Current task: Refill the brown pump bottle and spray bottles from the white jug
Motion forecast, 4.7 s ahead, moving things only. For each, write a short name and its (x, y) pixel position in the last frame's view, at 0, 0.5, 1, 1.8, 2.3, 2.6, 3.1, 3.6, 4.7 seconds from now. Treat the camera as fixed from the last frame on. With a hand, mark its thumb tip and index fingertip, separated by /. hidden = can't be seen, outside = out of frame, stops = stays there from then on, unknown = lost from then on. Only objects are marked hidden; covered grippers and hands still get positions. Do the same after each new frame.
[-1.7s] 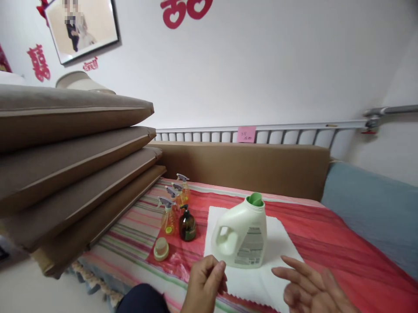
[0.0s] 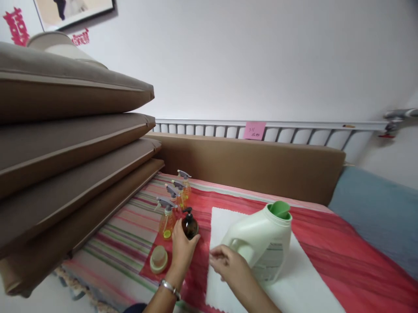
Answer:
brown pump bottle: (190, 228) (192, 230) (194, 245) (191, 252) (193, 251) (193, 251) (192, 251) (191, 250) (184, 261)
black pump head with tube: (189, 212) (189, 214) (194, 227) (191, 232) (194, 231) (193, 227) (192, 227) (190, 228) (180, 231)
left hand: (195, 234)/(183, 218) (193, 235)/(186, 219) (199, 250)/(189, 226) (196, 261)/(185, 234) (197, 263)/(188, 234) (197, 261)/(188, 233) (197, 261)/(187, 234) (195, 261)/(187, 234) (177, 273)/(184, 240)
right hand: (210, 259)/(210, 256) (184, 216)/(189, 216) (190, 232)/(192, 230) (187, 239)/(190, 232) (187, 241)/(194, 215) (189, 236)/(200, 211) (188, 237)/(196, 210) (188, 239)/(195, 210) (200, 251)/(198, 238)

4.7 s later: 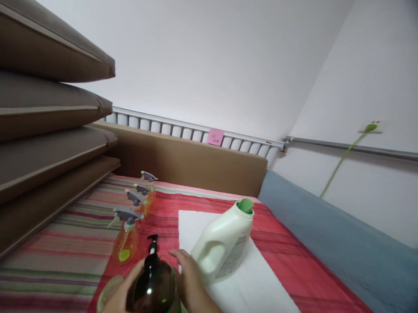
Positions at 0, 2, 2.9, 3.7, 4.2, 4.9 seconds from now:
white detergent jug: (224, 243) hidden (258, 269) (257, 266) (257, 264) hidden
brown pump bottle: (155, 289) (194, 264) (195, 265) stops
left hand: outside/(154, 259) (203, 293)/(193, 248) (203, 294)/(195, 249) (203, 295)/(196, 250) stops

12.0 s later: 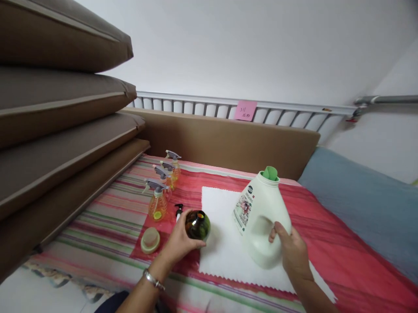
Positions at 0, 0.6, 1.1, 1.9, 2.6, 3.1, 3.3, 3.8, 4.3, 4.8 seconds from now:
brown pump bottle: (197, 226) (172, 218) (178, 219) (208, 233) stops
black pump head with tube: (179, 211) (181, 203) (183, 198) (225, 209) (202, 219) (207, 216) (209, 216) (210, 217) stops
left hand: (204, 243)/(194, 211) (179, 228)/(165, 202) (186, 233)/(171, 203) (215, 254)/(202, 216) (214, 258)/(200, 216) (215, 257)/(201, 216) (215, 258)/(201, 216) stops
right hand: (276, 223)/(275, 235) (189, 210)/(190, 213) (191, 196)/(193, 197) (225, 214)/(225, 203) (212, 224)/(204, 215) (212, 221)/(209, 212) (211, 223)/(212, 214) (212, 225)/(212, 213) stops

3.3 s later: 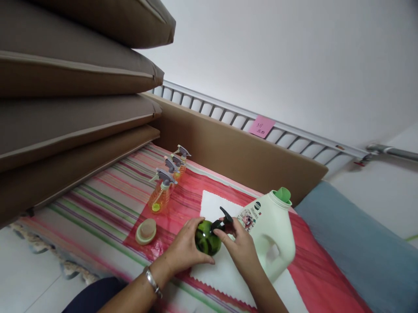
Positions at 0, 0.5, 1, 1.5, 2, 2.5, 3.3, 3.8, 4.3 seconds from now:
black pump head with tube: (223, 222) (225, 224) (225, 224) (226, 227) (224, 224) (225, 227) (225, 232) (226, 231) (227, 228)
left hand: (215, 266)/(206, 219) (215, 267)/(206, 220) (215, 266)/(207, 220) (216, 268)/(207, 220) (216, 269)/(207, 221) (217, 271)/(208, 221) stops
right hand: (218, 229)/(220, 220) (219, 231)/(219, 219) (220, 231)/(218, 219) (219, 233)/(218, 218) (220, 233)/(218, 218) (217, 233)/(217, 222) (217, 235)/(218, 225) (219, 237)/(218, 223) (215, 230)/(222, 229)

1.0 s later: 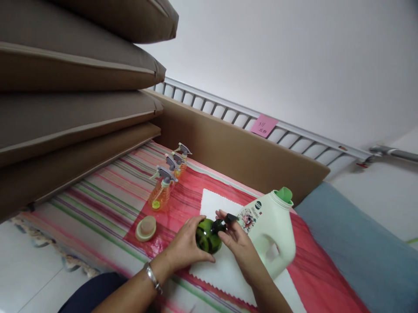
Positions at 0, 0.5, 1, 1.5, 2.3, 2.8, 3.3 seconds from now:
left hand: (214, 263)/(206, 217) (215, 265)/(206, 218) (215, 266)/(206, 218) (215, 268)/(207, 219) stops
right hand: (219, 229)/(217, 217) (218, 231)/(218, 216) (219, 231)/(218, 216) (217, 231)/(216, 220) (216, 233)/(217, 223) (219, 234)/(217, 221) (214, 228)/(221, 226)

